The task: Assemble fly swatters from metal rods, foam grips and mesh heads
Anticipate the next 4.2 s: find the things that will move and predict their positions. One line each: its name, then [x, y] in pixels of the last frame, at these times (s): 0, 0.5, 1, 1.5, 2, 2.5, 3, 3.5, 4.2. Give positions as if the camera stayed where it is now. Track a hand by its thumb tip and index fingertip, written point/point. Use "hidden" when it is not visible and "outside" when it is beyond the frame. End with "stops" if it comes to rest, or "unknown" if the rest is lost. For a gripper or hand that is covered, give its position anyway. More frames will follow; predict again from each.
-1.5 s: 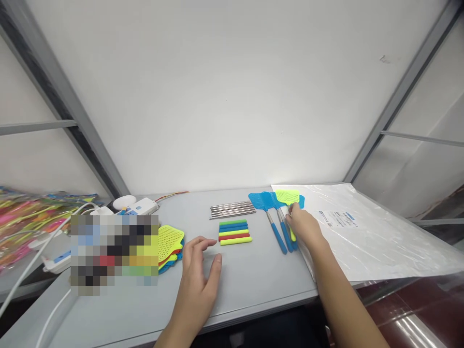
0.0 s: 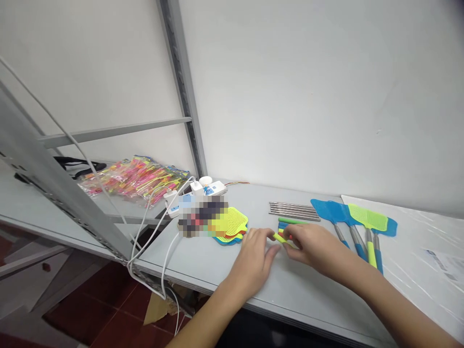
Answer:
yellow-green foam grip: [281, 239] [269, 235] [272, 238] [279, 239] [281, 241] [282, 241] [280, 249] [262, 251] [244, 288]
telescopic metal rod: hidden hidden [289, 202] [301, 170] [306, 205] [291, 210] [277, 212] [263, 215] [228, 243]
left hand: [278, 247]/[277, 239] [262, 232]/[261, 228] [276, 240]/[279, 240] [281, 244]/[287, 240] [283, 245]/[289, 244] [283, 245]/[289, 247] [280, 252]/[285, 265] [268, 243]/[273, 251] [236, 251]/[245, 269]
right hand: [288, 246]/[285, 242] [284, 213]/[282, 219] [278, 202]/[277, 204] [303, 145]/[300, 148] [323, 157]/[328, 187] [288, 190]/[295, 219] [302, 182]/[310, 223] [260, 188]/[263, 221] [245, 231]/[238, 232]

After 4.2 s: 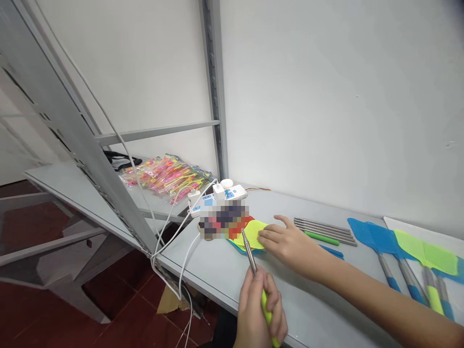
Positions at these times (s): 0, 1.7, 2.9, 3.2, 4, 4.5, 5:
telescopic metal rod: [249, 253] [383, 325] [376, 302] [380, 308] [383, 313] [396, 345] outside
yellow-green mesh head: [254, 234] [458, 278] outside outside outside outside outside
left hand: [259, 265]/[267, 287] outside/[377, 344] [362, 316]/[374, 297] [359, 318]/[371, 302] [359, 319]/[371, 301] outside/[383, 332] outside/[386, 346]
right hand: [268, 243]/[260, 243] outside/[463, 297] outside/[458, 311] outside outside outside outside

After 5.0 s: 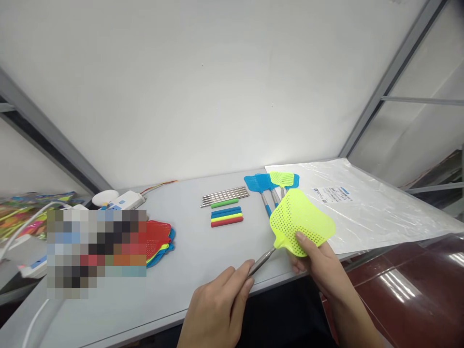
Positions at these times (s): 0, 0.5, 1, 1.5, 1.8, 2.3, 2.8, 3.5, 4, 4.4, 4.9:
yellow-green foam grip: hidden hidden hidden outside outside outside [145, 327] [143, 311] [148, 308] [92, 322] [151, 293]
telescopic metal rod: [260, 263] [272, 270] [277, 275] [274, 269] [297, 280] [292, 294] [278, 245] [293, 257] [312, 262] [354, 276] [368, 255]
yellow-green mesh head: [300, 222] [320, 222] [306, 222] [294, 220] [333, 224] [348, 254] [365, 203] [452, 227] outside hidden hidden
left hand: [248, 285]/[257, 263] [266, 284]/[274, 282] [277, 287]/[284, 281] [279, 268]/[289, 273] [299, 296]/[300, 311] [300, 304]/[286, 326] [249, 270]/[243, 284] [232, 280]/[232, 283] [234, 284]/[237, 288] [197, 294]/[201, 297] [237, 276]/[239, 276]
right hand: [296, 232]/[292, 240] [300, 234]/[307, 247] [290, 239]/[299, 258] [275, 251]/[275, 257] [308, 251]/[300, 254] [312, 277]/[307, 264] [269, 239]/[268, 245] [337, 236]/[325, 243] [280, 258]/[273, 264] [401, 252]/[379, 255] [327, 247]/[313, 252]

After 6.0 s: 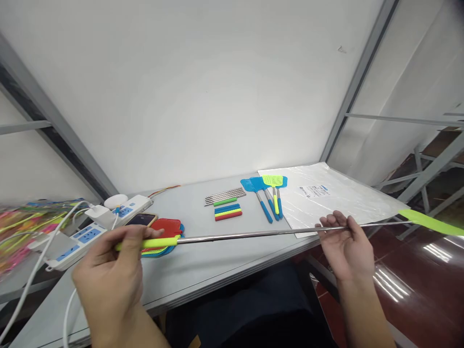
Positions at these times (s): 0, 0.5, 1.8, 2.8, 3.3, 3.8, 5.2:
yellow-green foam grip: [151, 244] [192, 251] [218, 243] [276, 210] [267, 201] [267, 202] [268, 212]
telescopic metal rod: [290, 231] [285, 237] [251, 235] [260, 201] [262, 193] [263, 194] hidden
yellow-green mesh head: [435, 224] [374, 226] [296, 226] [260, 175] [256, 179] [256, 179] [262, 176]
left hand: [144, 230]/[136, 230] [170, 245]/[177, 253] [177, 232]/[190, 236] [228, 223]/[234, 219] [180, 223]/[184, 224] [199, 221]/[202, 226] [268, 194]/[263, 191]
right hand: [348, 218]/[338, 215] [292, 223]/[274, 222] [283, 223]/[265, 214] [264, 193]/[267, 188] [264, 201]/[266, 196] [269, 205]/[271, 202] [275, 211]/[275, 201]

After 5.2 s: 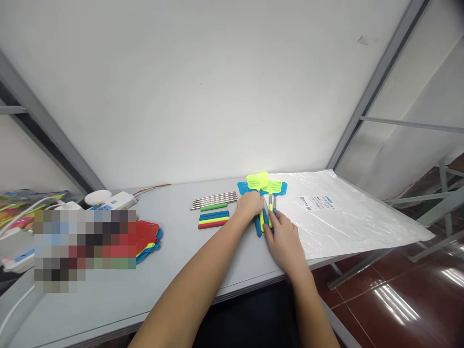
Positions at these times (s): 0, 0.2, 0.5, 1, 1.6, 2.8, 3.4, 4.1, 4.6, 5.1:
yellow-green mesh head: [258, 181] [251, 176] [250, 177] [248, 179] [250, 184] [246, 184] [248, 185] [253, 186] stops
red foam grip: [212, 225] [212, 225] [212, 225] [212, 225] [212, 225] [212, 225] [212, 225] [212, 225] [212, 227] [212, 242]
right hand: [267, 224]/[268, 211] [267, 224]/[269, 211] [268, 224]/[268, 212] [269, 226]/[267, 212] [270, 228]/[266, 214] [267, 227]/[264, 216] [264, 219]/[266, 223] [263, 221]/[266, 224] [222, 202]/[228, 204] unknown

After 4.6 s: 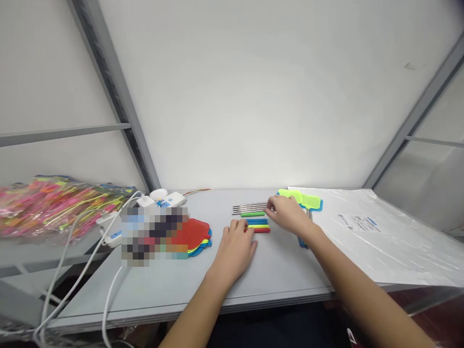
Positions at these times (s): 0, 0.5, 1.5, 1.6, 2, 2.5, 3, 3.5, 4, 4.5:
red foam grip: [260, 230] [261, 244] [258, 250] [259, 252] [264, 258] [269, 267] [265, 270] [264, 265] [179, 316] [164, 302]
telescopic metal rod: [254, 204] [265, 206] [306, 214] [306, 215] [299, 224] [295, 254] [291, 262] [284, 257] [188, 237] [165, 238]
red mesh head: [191, 234] [191, 234] [191, 234] [191, 234] [191, 234] [191, 234] [191, 234] [191, 234] [191, 234] [200, 243]
left hand: [255, 240]/[255, 237] [253, 245]/[255, 245] [262, 253]/[264, 250] [264, 254]/[266, 252] [267, 258]/[271, 255] [277, 270]/[281, 263] [275, 268]/[271, 282] [271, 265]/[264, 285] [188, 258]/[200, 265] [169, 252]/[178, 262]

